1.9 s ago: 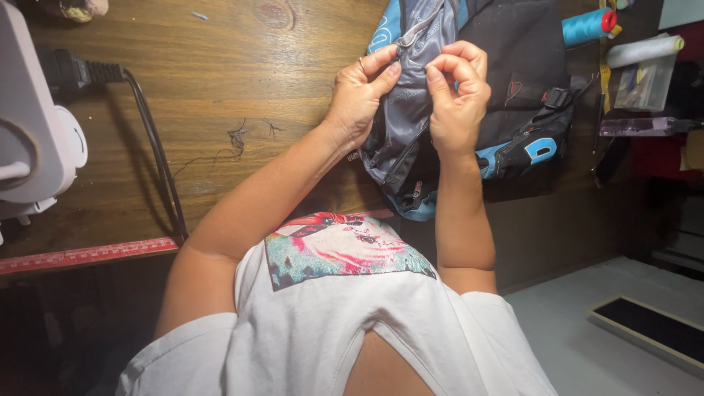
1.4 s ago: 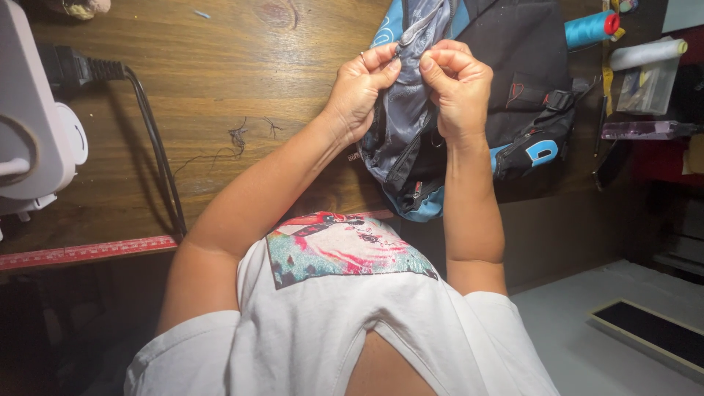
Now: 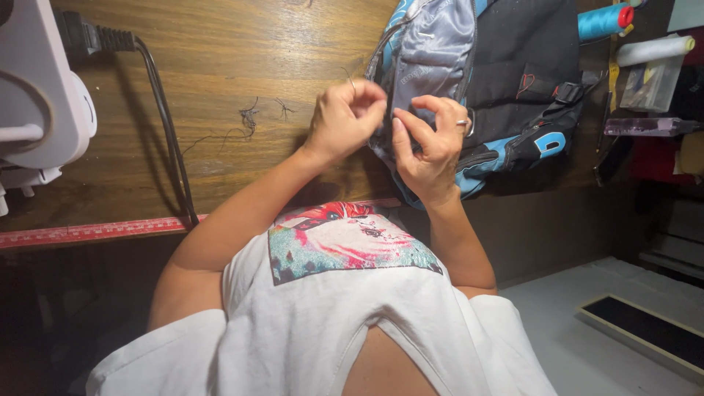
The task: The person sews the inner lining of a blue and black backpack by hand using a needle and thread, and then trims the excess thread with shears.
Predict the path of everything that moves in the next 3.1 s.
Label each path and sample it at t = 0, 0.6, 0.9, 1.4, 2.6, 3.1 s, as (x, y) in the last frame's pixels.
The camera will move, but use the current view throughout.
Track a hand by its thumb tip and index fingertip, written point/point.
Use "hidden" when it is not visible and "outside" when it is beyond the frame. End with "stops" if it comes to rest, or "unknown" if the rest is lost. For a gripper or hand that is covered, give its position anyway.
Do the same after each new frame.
left hand: (383, 104)/(385, 102) (387, 110)/(386, 109) (383, 104)/(377, 104) (393, 112)/(377, 131) (406, 83)/(404, 65) (411, 77)/(413, 74)
right hand: (400, 116)/(398, 112) (420, 100)/(421, 82) (407, 98)/(413, 78) (393, 92)/(409, 98) (422, 92)/(426, 76) (408, 101)/(419, 80)

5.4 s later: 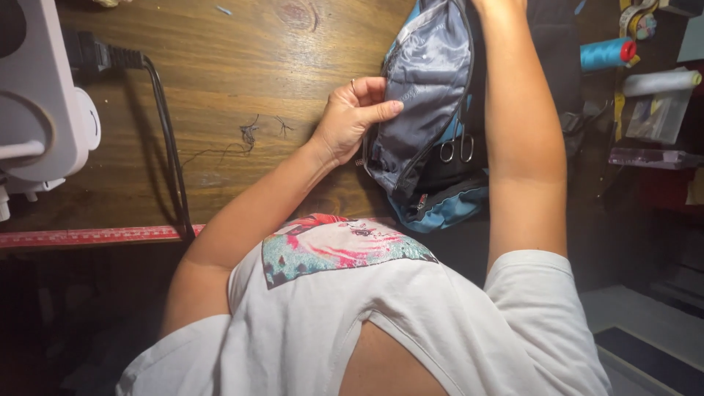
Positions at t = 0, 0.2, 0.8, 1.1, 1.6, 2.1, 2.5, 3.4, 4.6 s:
blue and black backpack: (473, 99) (472, 107) (479, 117) (480, 116) (483, 114) (484, 118) (494, 121) (504, 127) (493, 141)
small sewing pin: hidden hidden (413, 114) (413, 116) (414, 116) (408, 111) (426, 112) (432, 108) (435, 137)
left hand: (405, 107)/(398, 84) (404, 107)/(399, 85) (395, 108)/(394, 91) (395, 102)/(394, 90) (398, 95)/(393, 89) (392, 93)/(390, 88) (389, 98)/(389, 91) (402, 98)/(408, 100) (389, 152)/(386, 147)

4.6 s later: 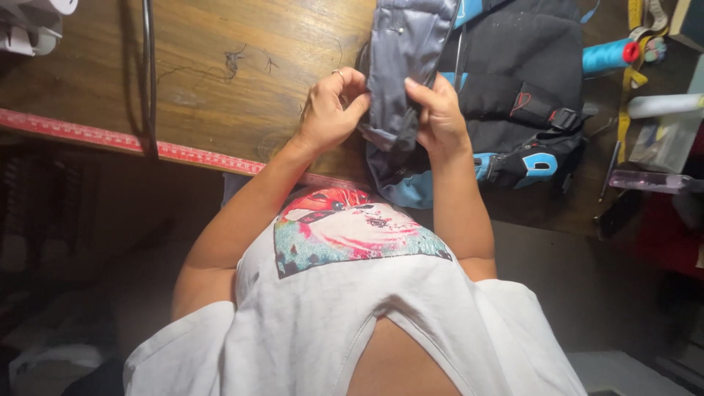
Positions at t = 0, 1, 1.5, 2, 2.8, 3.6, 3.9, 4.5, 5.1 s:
blue and black backpack: (473, 97) (451, 82) (464, 85) (463, 87) (459, 88) (465, 93) (465, 90) (463, 86) (457, 77)
left hand: (368, 98)/(366, 93) (362, 92)/(370, 79) (379, 95)/(378, 82) (372, 113)/(386, 93) (379, 88)/(367, 91) (357, 44)/(357, 56) (341, 32)/(365, 43) (336, 16)/(370, 22) (345, 50)/outside
right hand: (405, 81)/(398, 63) (385, 89)/(394, 60) (411, 90)/(397, 78) (401, 89)/(404, 71) (408, 76)/(402, 63) (329, 110)/(350, 65) (356, 82)/(362, 54) (399, 44)/(408, 29) (352, 55)/outside

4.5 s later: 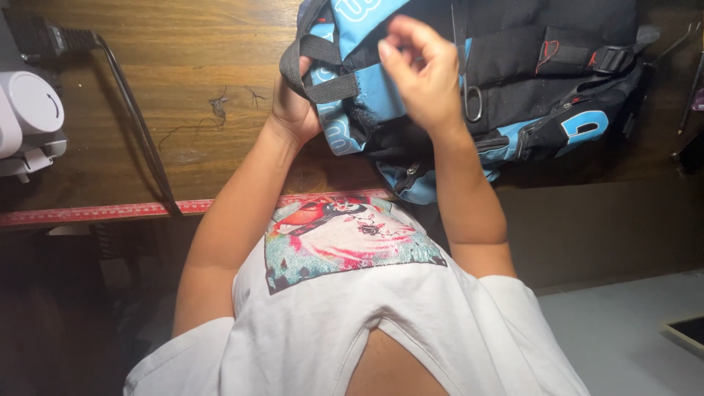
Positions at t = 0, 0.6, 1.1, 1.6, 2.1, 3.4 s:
left hand: (306, 37)/(346, 28) (325, 71)/(268, 9) (313, 92)/(292, 22) (321, 87)/(271, 10) (310, 77)/(310, 61) (343, 80)/(324, 40)
right hand: (383, 46)/(391, 23) (334, 75)/(327, 13) (349, 74)/(343, 34) (339, 96)/(334, 87) (352, 83)/(369, 98) (353, 40)/(375, 15)

